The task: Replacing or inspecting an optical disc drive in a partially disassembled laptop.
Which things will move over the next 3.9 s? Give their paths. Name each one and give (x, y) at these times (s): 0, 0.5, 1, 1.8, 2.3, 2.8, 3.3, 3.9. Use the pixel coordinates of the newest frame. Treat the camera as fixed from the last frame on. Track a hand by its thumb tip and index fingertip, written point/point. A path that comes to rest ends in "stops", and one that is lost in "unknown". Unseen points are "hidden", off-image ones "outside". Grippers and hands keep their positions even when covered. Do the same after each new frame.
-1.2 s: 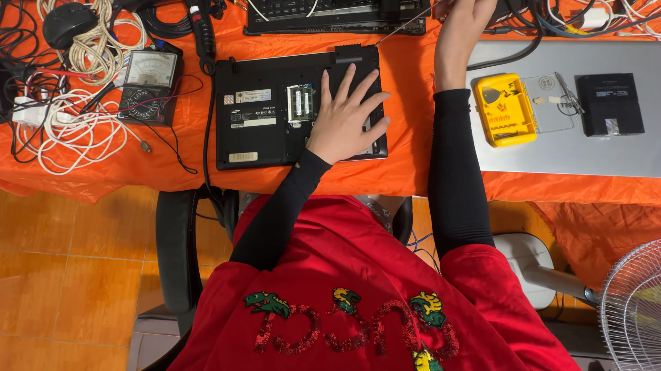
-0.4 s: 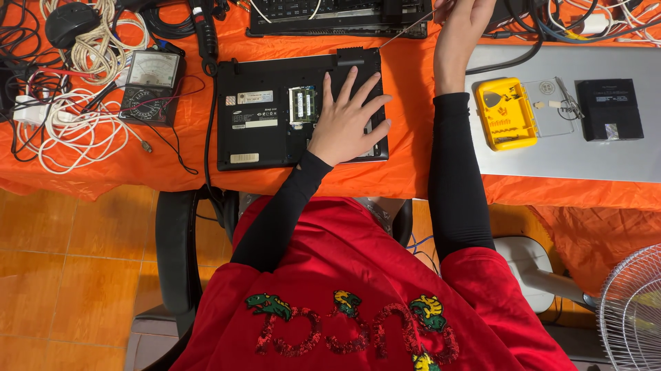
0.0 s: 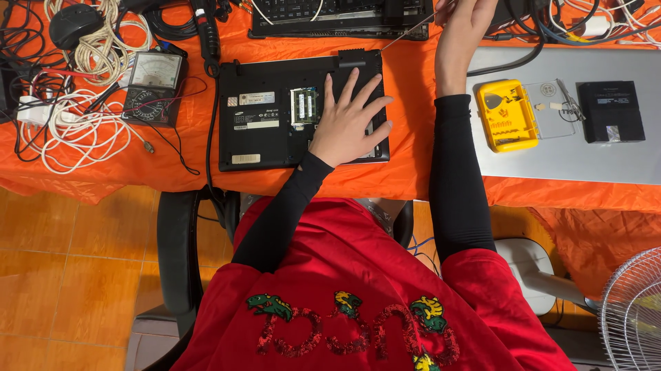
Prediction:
long screwdriver with yellow-orange handle: (426, 20) (424, 19) (426, 18) (430, 15) (429, 12) (393, 1) stops

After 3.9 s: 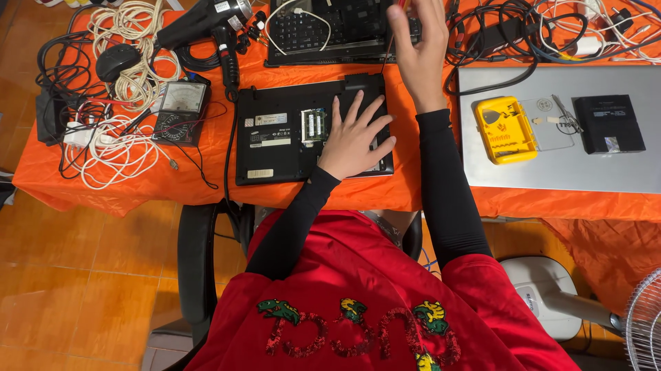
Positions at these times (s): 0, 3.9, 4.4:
long screwdriver with yellow-orange handle: (393, 36) (387, 26) (386, 20)
right hand: (393, 12)/outside outside outside

